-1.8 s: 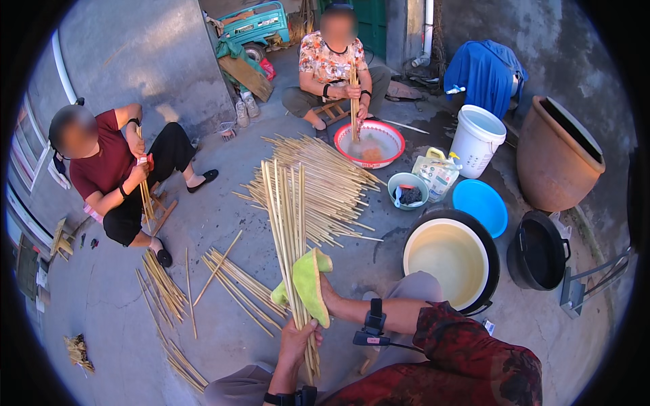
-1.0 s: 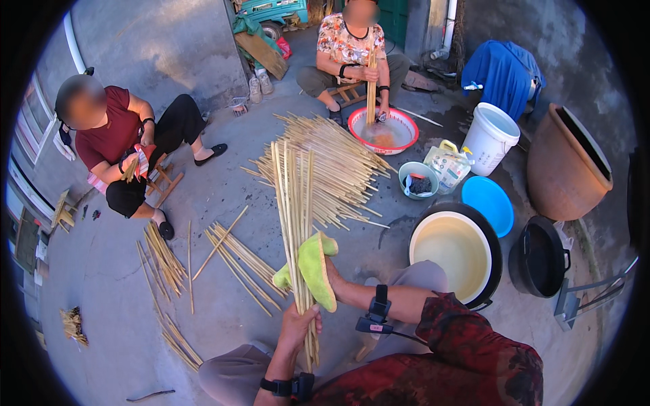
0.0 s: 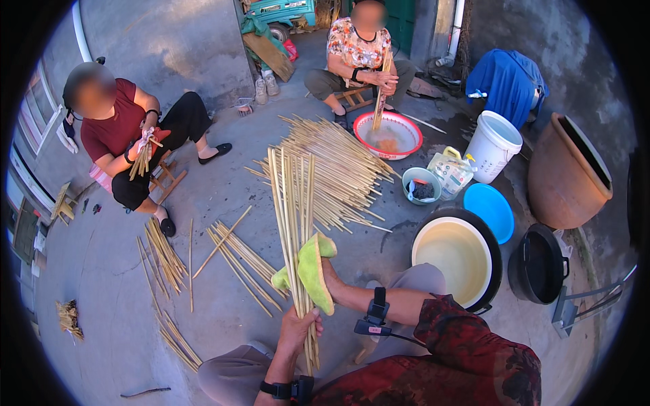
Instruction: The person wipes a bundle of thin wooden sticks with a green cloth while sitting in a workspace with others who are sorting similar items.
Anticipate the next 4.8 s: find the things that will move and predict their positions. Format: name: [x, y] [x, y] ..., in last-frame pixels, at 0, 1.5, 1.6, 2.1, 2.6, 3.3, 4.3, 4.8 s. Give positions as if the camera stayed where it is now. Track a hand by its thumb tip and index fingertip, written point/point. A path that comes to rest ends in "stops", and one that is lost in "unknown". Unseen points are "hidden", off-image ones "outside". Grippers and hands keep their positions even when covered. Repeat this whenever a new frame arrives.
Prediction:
bundle of thin wooden sticks: [298, 254] [301, 256] [302, 255] [309, 260] [312, 290] [284, 270] [305, 292] [269, 300]
green cloth: [312, 271] [315, 259] [317, 259] [330, 243] [375, 196] [322, 259] [349, 219] [391, 193]
left hand: [317, 310]/[315, 309] [315, 312]/[312, 314] [316, 312]/[313, 314] [317, 320]/[313, 321] [291, 379]/[291, 363] [292, 323]/[285, 321] [290, 333]/[283, 330] [270, 372]/[262, 367]
right hand: [308, 253]/[300, 258] [316, 240]/[305, 248] [316, 239]/[306, 248] [334, 222]/[318, 227] [390, 177]/[369, 178] [323, 236]/[308, 244] [351, 199]/[341, 206] [395, 177]/[387, 177]

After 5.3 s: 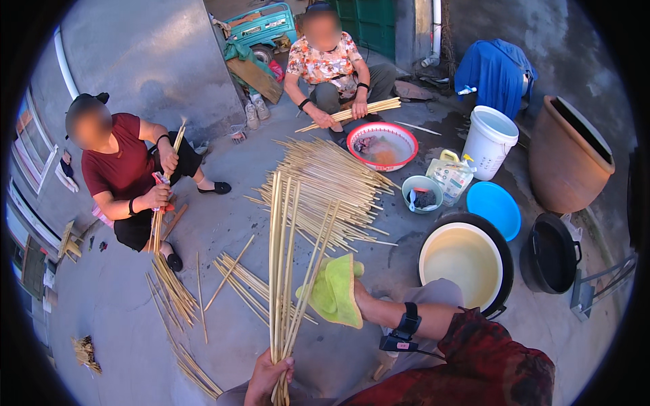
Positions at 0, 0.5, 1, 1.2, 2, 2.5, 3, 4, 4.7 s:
bundle of thin wooden sticks: [284, 289] [296, 277] [295, 285] [287, 305] [328, 310] [255, 295] [287, 281] [293, 282] [292, 283]
green cloth: [333, 290] [335, 301] [328, 307] [322, 306] [366, 219] [348, 251] [329, 291] stops
left hand: [293, 360]/[291, 355] [302, 348]/[301, 350] [308, 347]/[309, 345] [305, 349]/[307, 347] [321, 387]/[313, 381] [284, 352]/[283, 350] [301, 338]/[299, 335] [308, 334]/[307, 328] [308, 335]/[305, 331]
right hand: [335, 272]/[325, 278] [331, 286]/[322, 296] [319, 292]/[313, 300] [314, 289]/[305, 295] [368, 195]/[351, 204] [359, 217]/[343, 226] [327, 272]/[319, 280] stops

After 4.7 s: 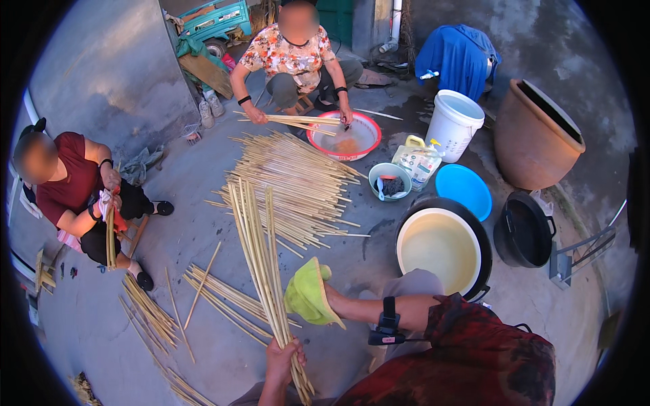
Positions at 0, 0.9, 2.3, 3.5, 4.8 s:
bundle of thin wooden sticks: [270, 292] [290, 280] [278, 273] [268, 281] [261, 273]
green cloth: [311, 293] [298, 301] [345, 241] [391, 212] [307, 291]
left hand: [297, 343]/[293, 340] [315, 338]/[316, 339] [302, 331]/[303, 334] [295, 330]/[291, 327] [294, 334]/[294, 335]
right hand: [303, 279]/[296, 287] [288, 295]/[285, 307] [358, 221]/[340, 220] [425, 182]/[397, 175] [304, 281]/[293, 288]

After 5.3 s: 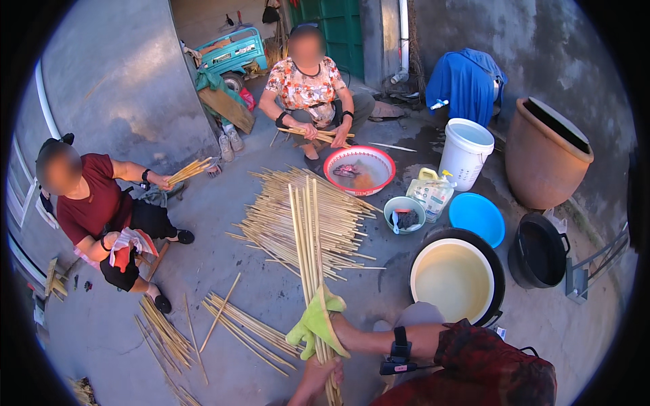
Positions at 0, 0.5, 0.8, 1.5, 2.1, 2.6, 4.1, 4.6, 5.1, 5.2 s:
bundle of thin wooden sticks: [314, 289] [334, 314] [343, 334] [257, 307] [278, 296] [282, 291] [273, 296] [294, 295] [308, 300] [315, 306]
green cloth: [317, 323] [335, 284] [380, 242] [336, 285] [345, 291] [352, 288] [313, 330] [318, 321] [313, 312] [318, 303]
left hand: [338, 361]/[337, 360] [332, 368]/[321, 366] outside/[311, 402] [283, 369]/[283, 371] [300, 358]/[299, 358] [306, 353]/[306, 354] [306, 369]/[305, 370] [319, 365]/[319, 365] [328, 360]/[325, 358] [332, 364]/[328, 363]
right hand: [311, 317]/[309, 322] [334, 271]/[331, 273] [385, 224]/[380, 226] [341, 264]/[321, 270] [353, 274]/[338, 278] [359, 270]/[342, 274] [300, 332]/[293, 330] [304, 323]/[302, 327] [309, 307]/[303, 312] [318, 293]/[309, 298]

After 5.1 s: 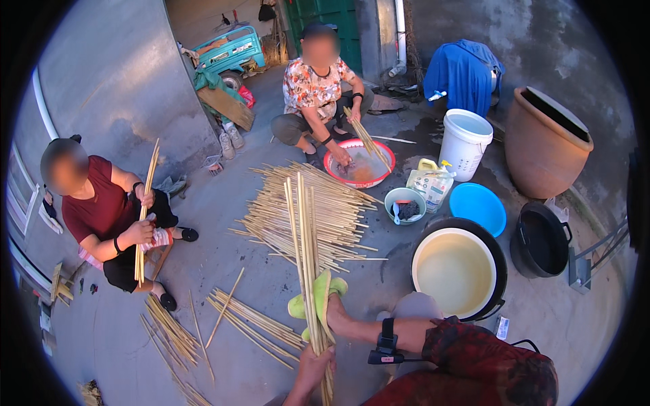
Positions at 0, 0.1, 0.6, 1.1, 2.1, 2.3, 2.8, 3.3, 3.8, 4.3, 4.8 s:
bundle of thin wooden sticks: [313, 289] [320, 296] [358, 318] [299, 295] [325, 269] [325, 267] [313, 280] [318, 283] [354, 307] [264, 295] [307, 288]
green cloth: [318, 301] [323, 293] [404, 224] [339, 278] [321, 301] [321, 297] [312, 308] [313, 307] [382, 231] [380, 231] [315, 308]
left hand: [333, 349]/[330, 347] [337, 353]/[334, 352] [327, 374]/[319, 369] [314, 359]/[309, 355] [340, 339]/[330, 333] [341, 342]/[328, 335] [338, 345]/[335, 343] [338, 341]/[335, 343] [327, 372]/[321, 365] [290, 360]/[286, 359] [330, 348]/[331, 346]
right hand: [314, 296]/[308, 301] [323, 282]/[314, 288] [416, 207]/[403, 207] [344, 254]/[327, 261] [317, 299]/[314, 292] [315, 298]/[313, 291] [309, 307]/[303, 304] [308, 305]/[306, 297] [381, 224]/[379, 219] [394, 213]/[383, 210] [312, 304]/[303, 299]

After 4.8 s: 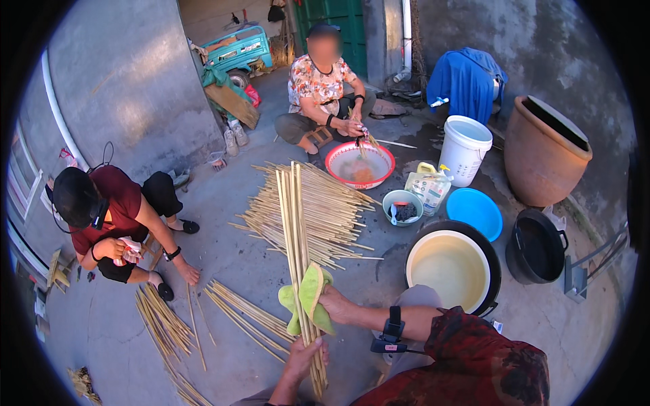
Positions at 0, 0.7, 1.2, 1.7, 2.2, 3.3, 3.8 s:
bundle of thin wooden sticks: [302, 279] [308, 279] [333, 282] [334, 283] [323, 299] [309, 287] [322, 244]
green cloth: [308, 299] [316, 294] [339, 269] [344, 264] [407, 212] [321, 286] [319, 273]
left hand: [320, 340]/[322, 339] [327, 341]/[328, 342] [335, 352]/[335, 352] [331, 353]/[328, 353] [289, 363]/[282, 358] [295, 365]/[290, 355] [296, 328]/[291, 309]
right hand: [305, 295]/[297, 290] [313, 292]/[306, 287] [339, 264]/[333, 259] [349, 253]/[343, 249] [410, 214]/[404, 210] [320, 296]/[319, 284] [317, 273]/[318, 263]

